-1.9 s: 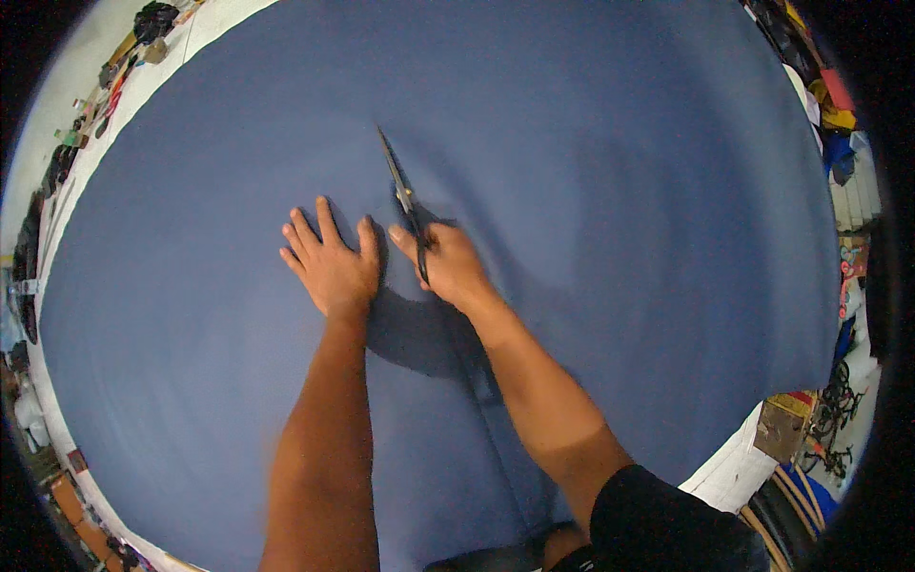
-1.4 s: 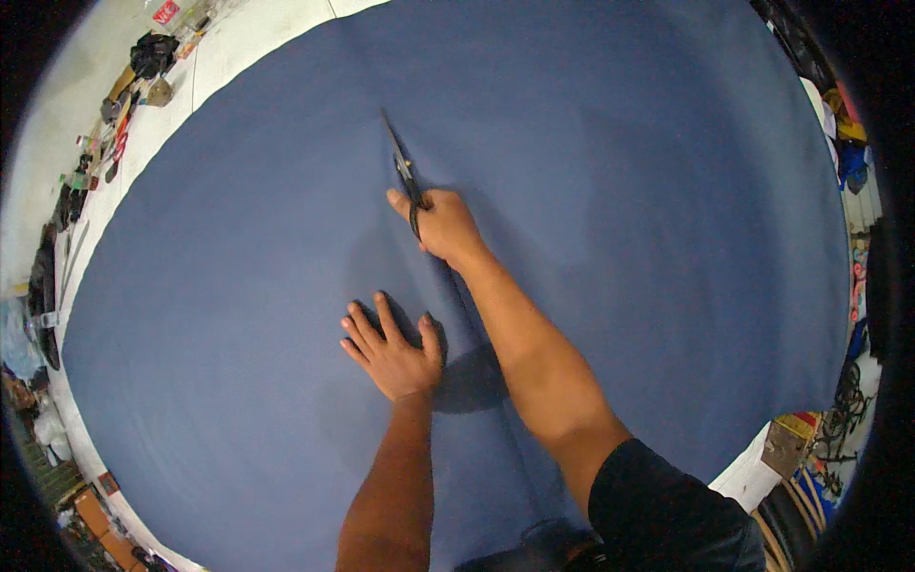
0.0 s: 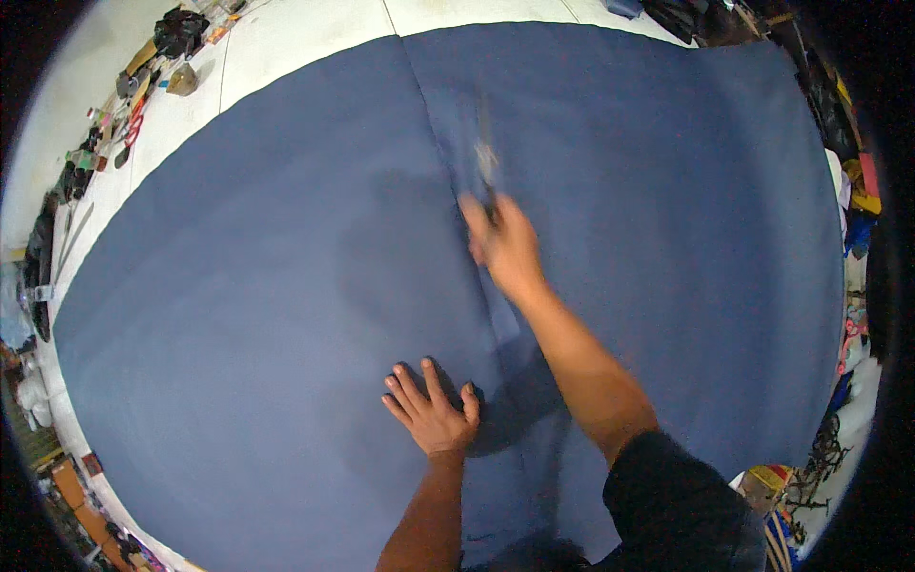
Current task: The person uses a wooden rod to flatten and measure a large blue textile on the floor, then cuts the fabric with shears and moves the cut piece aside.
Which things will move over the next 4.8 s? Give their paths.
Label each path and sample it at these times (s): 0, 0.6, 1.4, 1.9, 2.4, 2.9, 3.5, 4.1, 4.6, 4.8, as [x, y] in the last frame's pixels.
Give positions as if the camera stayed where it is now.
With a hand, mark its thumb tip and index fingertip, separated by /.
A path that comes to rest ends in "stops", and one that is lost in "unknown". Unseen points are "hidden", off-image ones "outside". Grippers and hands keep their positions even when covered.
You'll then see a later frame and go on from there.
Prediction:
black-handled shears: [488, 163] [617, 462] [620, 569] outside outside stops
large blue fabric sheet from a roll: [665, 250] [665, 250] [665, 250] [665, 250] [697, 481] [749, 483] hidden hidden hidden hidden
left hand: [468, 386]/[427, 360] [453, 358]/[410, 333] outside outside outside outside unknown
right hand: [474, 208]/[488, 231] [590, 479]/[627, 465] [599, 567]/[611, 559] [577, 567]/[583, 561] [563, 557]/[571, 547] [689, 562]/[673, 550] unknown

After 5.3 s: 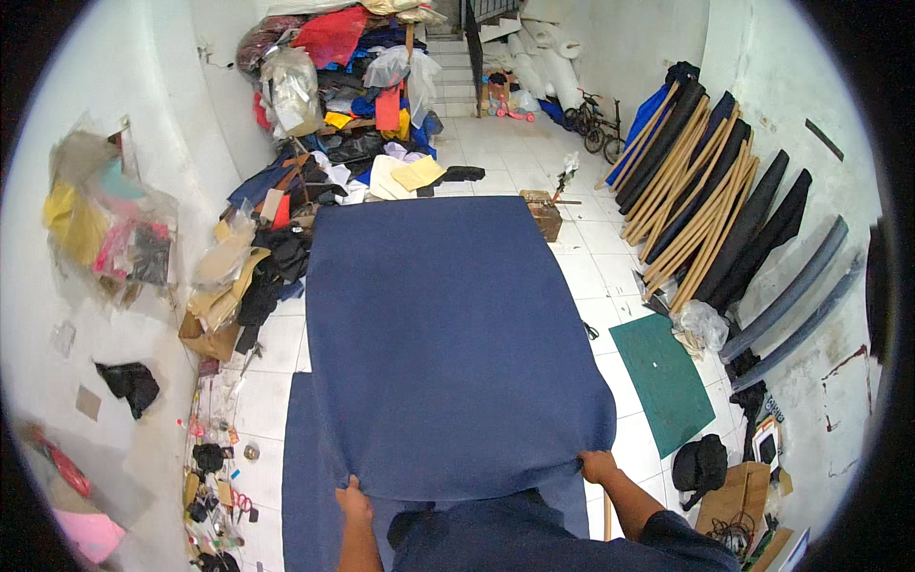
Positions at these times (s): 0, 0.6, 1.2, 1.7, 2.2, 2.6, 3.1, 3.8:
large blue fabric sheet from a roll: [446, 343] [463, 455] outside outside outside outside hidden outside
left hand: [354, 476]/[346, 471] outside outside unknown
right hand: [584, 465]/[580, 459] outside/[608, 565] outside outside unknown

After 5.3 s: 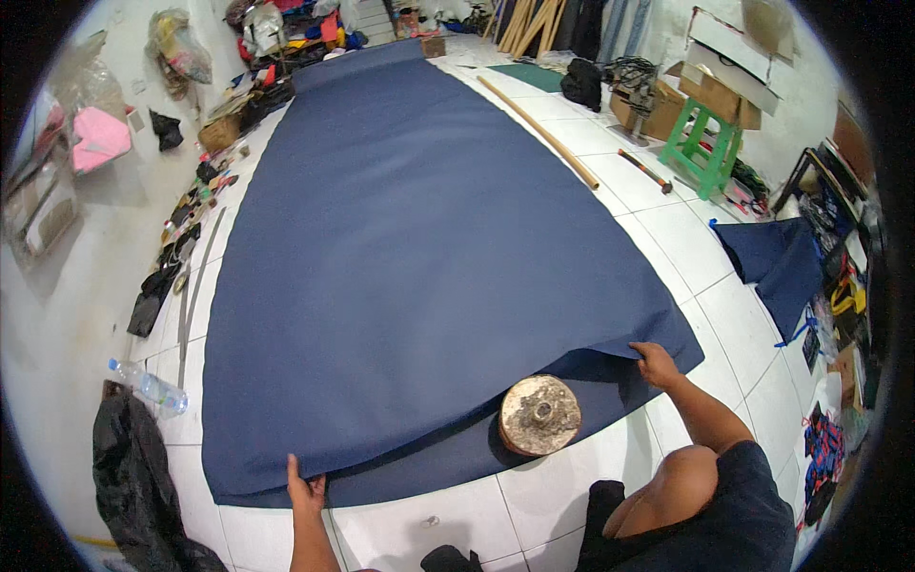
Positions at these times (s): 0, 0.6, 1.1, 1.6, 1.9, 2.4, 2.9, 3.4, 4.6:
large blue fabric sheet from a roll: [407, 207] [435, 211] [431, 218] [446, 237] [444, 249] [445, 254] [467, 256] [478, 261] [496, 276]
rusty red metal can: [539, 416] [539, 416] [539, 416] [538, 416] [549, 482] [542, 516] stops
left hand: [284, 460]/[291, 460] [298, 464]/[299, 467] [307, 456]/[319, 464] [335, 448]/[348, 461] [341, 454]/[347, 460] [332, 456]/[339, 468] [311, 465]/[321, 467] [319, 485]/[324, 489] [346, 491]/[348, 486]
right hand: [639, 363]/[632, 345] [635, 361]/[629, 344] [623, 377]/[622, 357] [530, 434]/[534, 413] [544, 495]/[540, 475] [542, 471]/[537, 449] [666, 345]/[667, 365] [683, 349]/[695, 350] [688, 355]/[693, 354]

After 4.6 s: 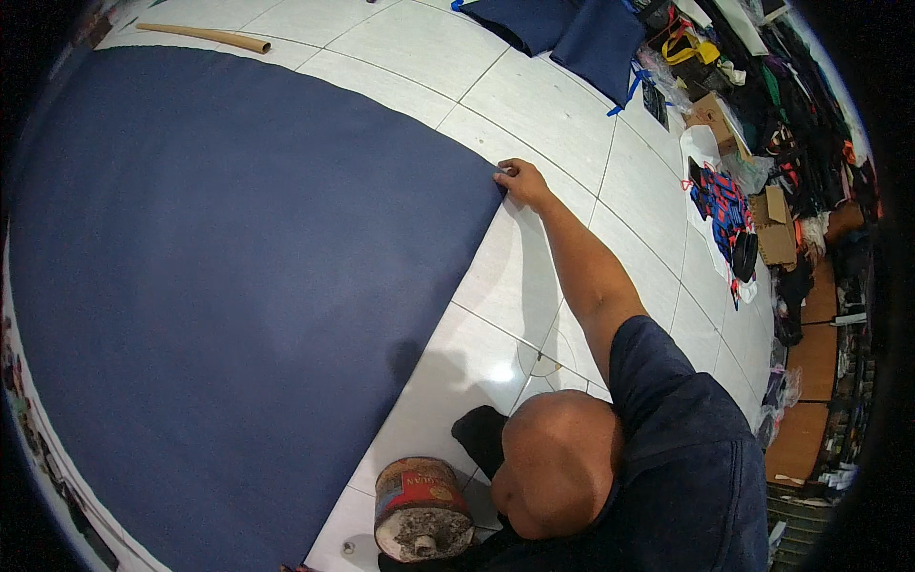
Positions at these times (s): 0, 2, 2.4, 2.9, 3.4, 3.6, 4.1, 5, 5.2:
large blue fabric sheet from a roll: [200, 250] [180, 415] [168, 435] [156, 394] [116, 260] stops
rusty red metal can: [422, 512] [422, 512] [422, 512] [422, 512] [422, 512] [423, 515] [337, 506] [286, 465] [286, 465]
left hand: [285, 564]/[282, 556] outside outside [285, 543]/[266, 546] [322, 531]/[289, 525] [321, 529]/[287, 520] [318, 534]/[280, 521] outside outside
right hand: [492, 175]/[500, 168] [430, 360]/[404, 347] [429, 351]/[405, 339] [423, 354]/[408, 339] [457, 525]/[419, 504] [459, 526]/[433, 523] [357, 526]/[348, 506] [484, 531]/[485, 477] [741, 414]/[733, 401]

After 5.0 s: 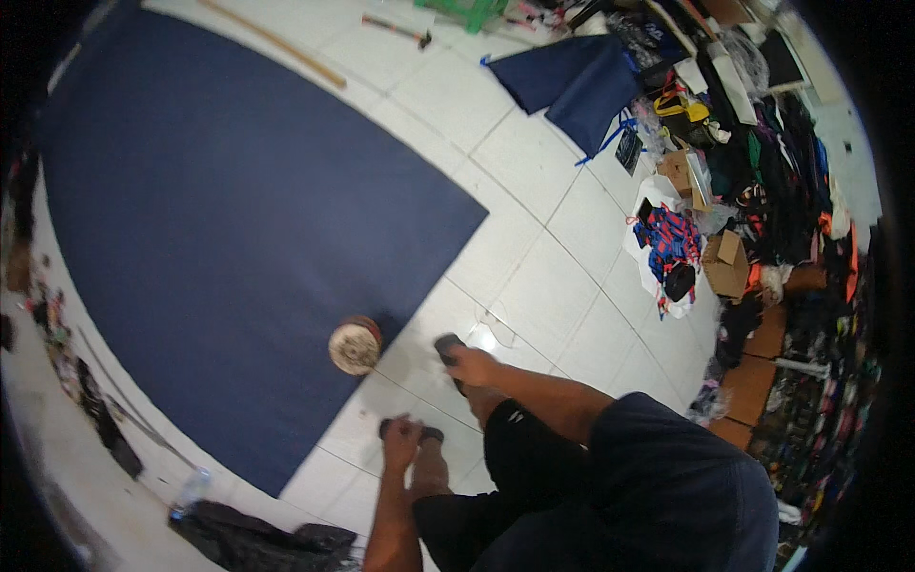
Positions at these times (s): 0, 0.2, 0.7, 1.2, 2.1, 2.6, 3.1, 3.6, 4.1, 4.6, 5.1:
left hand: [419, 424]/[410, 417] [408, 453]/[389, 444] [356, 347]/[351, 358] [408, 257]/[382, 268] [309, 26]/[304, 45] outside outside outside unknown
right hand: [444, 373]/[448, 354] [571, 359]/[575, 355] [621, 263]/[619, 267] [593, 118]/[594, 125] outside outside outside unknown

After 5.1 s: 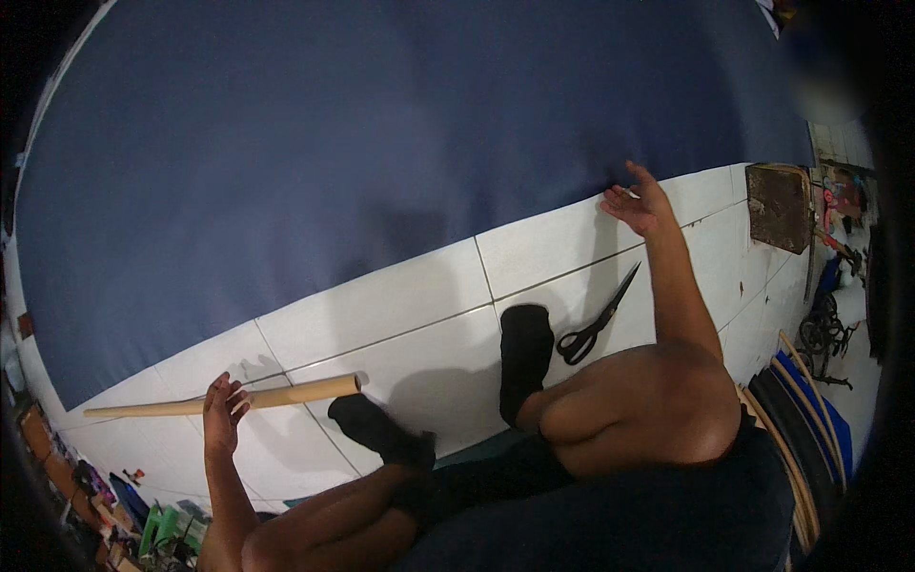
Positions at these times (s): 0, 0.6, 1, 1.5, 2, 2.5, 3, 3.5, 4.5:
large blue fabric sheet from a roll: [386, 114] [297, 114] [312, 106] [369, 91] [361, 82] [199, 119] stops
long light-brown rod: [214, 405] [214, 405] [214, 405] [214, 405] [214, 405] [214, 405] [208, 380] [185, 267] [179, 250]
left hand: [221, 378]/[227, 371] [170, 343]/[178, 342] [204, 327]/[210, 332] [252, 320]/[216, 301] [263, 310]/[245, 291] [266, 313]/[246, 295] [210, 389]/[212, 403] [180, 268]/[191, 277] [203, 290]/[176, 299]
right hand: [627, 161]/[627, 186] [690, 80]/[674, 70] [625, 153]/[627, 171] [615, 165]/[627, 185] [633, 167]/[650, 178] [465, 240]/[453, 230] [471, 240]/[457, 221] [478, 237]/[466, 217] [274, 244]/[246, 229]

